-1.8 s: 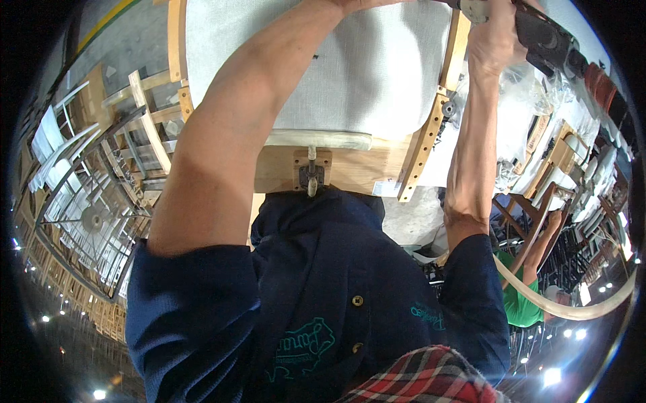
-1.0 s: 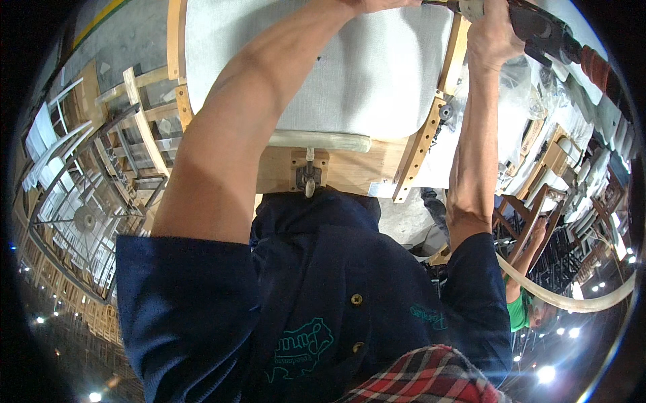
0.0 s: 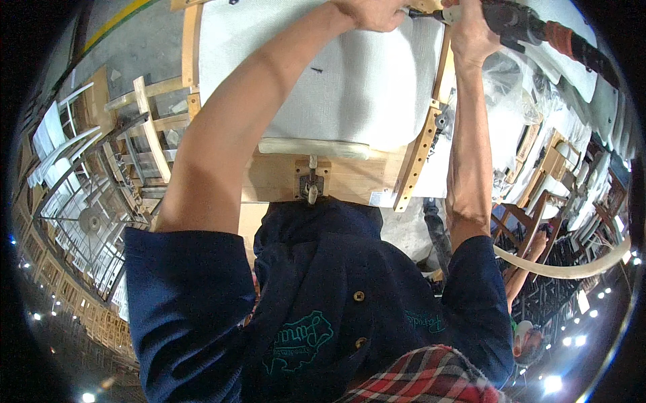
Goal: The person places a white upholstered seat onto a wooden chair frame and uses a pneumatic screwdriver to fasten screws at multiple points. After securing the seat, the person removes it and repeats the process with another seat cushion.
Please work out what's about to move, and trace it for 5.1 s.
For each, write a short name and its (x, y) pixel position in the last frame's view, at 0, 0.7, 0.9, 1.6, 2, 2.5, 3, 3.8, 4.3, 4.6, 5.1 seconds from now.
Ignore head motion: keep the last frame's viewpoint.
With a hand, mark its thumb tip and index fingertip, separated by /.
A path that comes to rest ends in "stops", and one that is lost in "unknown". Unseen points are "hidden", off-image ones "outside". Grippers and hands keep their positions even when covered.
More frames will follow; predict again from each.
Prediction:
pneumatic screwdriver: (510, 20) (500, 11) (506, 27) (437, 273) (429, 284) (429, 288) (445, 284) (375, 18) outside outside outside
small black screw: (317, 70) (321, 65) (323, 80) (330, 142) (334, 175) (331, 185) (307, 194) (203, 47) (199, 12) (203, 8) hidden
left hand: (404, 11)/outside (317, 68)/(320, 57) (321, 66)/(323, 58) (336, 151)/(343, 140) (327, 170)/(335, 166) (326, 178)/(334, 179) (316, 162)/(324, 172) outside outside outside outside
right hand: outside outside (477, 2)/outside (422, 245)/(433, 237) (410, 259)/(420, 246) (417, 267)/(423, 249) (434, 258)/(439, 240) outside outside outside outside

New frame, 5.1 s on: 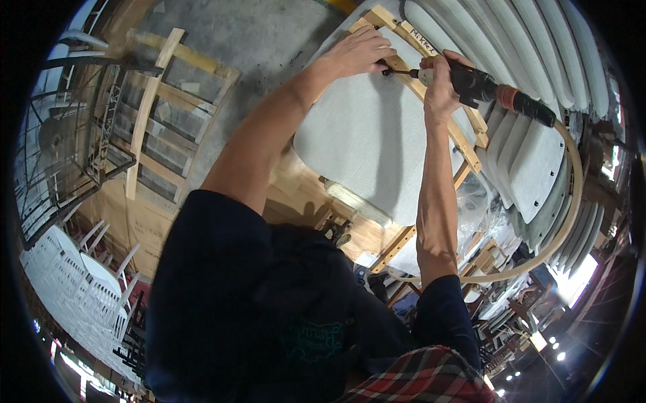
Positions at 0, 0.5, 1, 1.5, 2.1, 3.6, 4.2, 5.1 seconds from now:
pneumatic screwdriver: (472, 84) (479, 113) (479, 124) (471, 114) (468, 110) (443, 60) (441, 64) (446, 67)
right hand: (436, 57)/(447, 53) (455, 80)/(461, 75) (460, 91)/(468, 86) (448, 82)/(457, 76) (446, 80)/(455, 75) (413, 48)/(416, 47) (413, 51)/(420, 47) (407, 53)/(419, 42)

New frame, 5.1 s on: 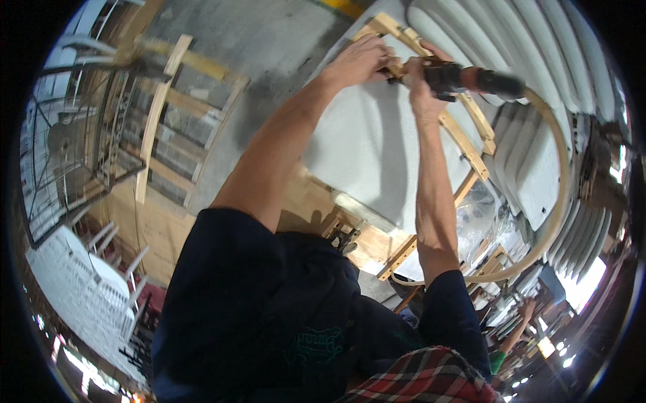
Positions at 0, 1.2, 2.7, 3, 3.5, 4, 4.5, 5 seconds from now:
pneumatic screwdriver: (446, 78) (464, 268) (462, 259) stops
left hand: (383, 77)/(392, 61) (478, 389)/(511, 329) outside outside outside outside outside (370, 292)/(389, 275)
right hand: (410, 61)/(421, 49) (459, 229)/(463, 230) (388, 236)/(407, 230) (387, 238)/(405, 233) (382, 246)/(398, 242) (377, 253)/(393, 247) (373, 251)/(389, 245) (363, 242)/(375, 238)

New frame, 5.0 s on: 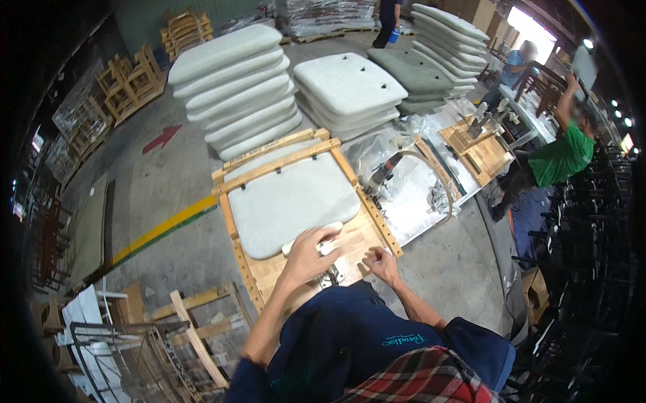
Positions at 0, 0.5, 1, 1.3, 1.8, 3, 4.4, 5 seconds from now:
left hand: (337, 255)/(331, 235) (284, 307)/(261, 297) (290, 299)/(261, 285) (299, 290)/(272, 275) (301, 284)/(274, 270) (259, 293)/(257, 282) (261, 293)/(260, 292) (264, 288)/(261, 285)
right hand: (362, 260)/(369, 250) (318, 263)/(324, 250) (310, 249)/(320, 245) (316, 248)/(320, 247) (319, 228)/(320, 237) (303, 289)/(311, 287) (306, 289)/(312, 289) (305, 282)/(310, 282)

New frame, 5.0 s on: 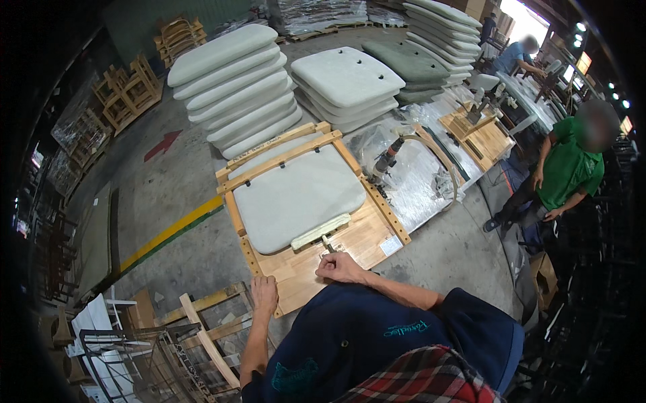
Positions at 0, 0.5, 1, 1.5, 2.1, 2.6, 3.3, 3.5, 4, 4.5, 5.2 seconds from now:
white seat cushion with black clips: (295, 193) (295, 193) (295, 193) (297, 201) (298, 193) (310, 216) (317, 224) (317, 174) (398, 40) (349, 68) (337, 78)
left hand: (275, 283)/(272, 281) (273, 282)/(270, 278) (268, 250)/(259, 257) (259, 232)/(249, 256) (259, 228)/(252, 249) (265, 250)/(260, 267) (264, 285)/(265, 285) (242, 262)/(246, 256) outside (283, 225)/(274, 223) (395, 95)/(412, 94)
right hand: (316, 273)/(321, 273) (339, 263)/(340, 263) (381, 214)/(382, 217) (353, 189)/(363, 196) (344, 174)/(348, 181) (362, 194)/(378, 204) (381, 212)/(390, 204) (397, 174)/(403, 158) (472, 62)/(450, 53) (367, 81)/(363, 86) (371, 84)/(369, 91)

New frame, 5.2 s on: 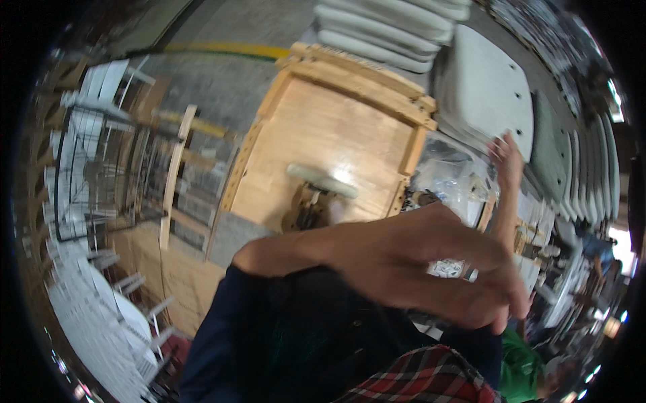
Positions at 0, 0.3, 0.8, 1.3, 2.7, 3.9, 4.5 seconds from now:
plain white seat cushion: outside outside outside outside outside (181, 183) (250, 166)
left hand: (476, 304)/(502, 287) (318, 127)/(301, 112) (278, 136)/(263, 131) (274, 141)/(260, 136) (287, 141)/(265, 130) (287, 116)/(318, 121) (277, 173)/(299, 177)
right hand: (509, 136)/(501, 136) (530, 153)/(524, 154) (480, 41)/(492, 25) outside outside (299, 294)/(378, 235) (271, 263)/(297, 249)

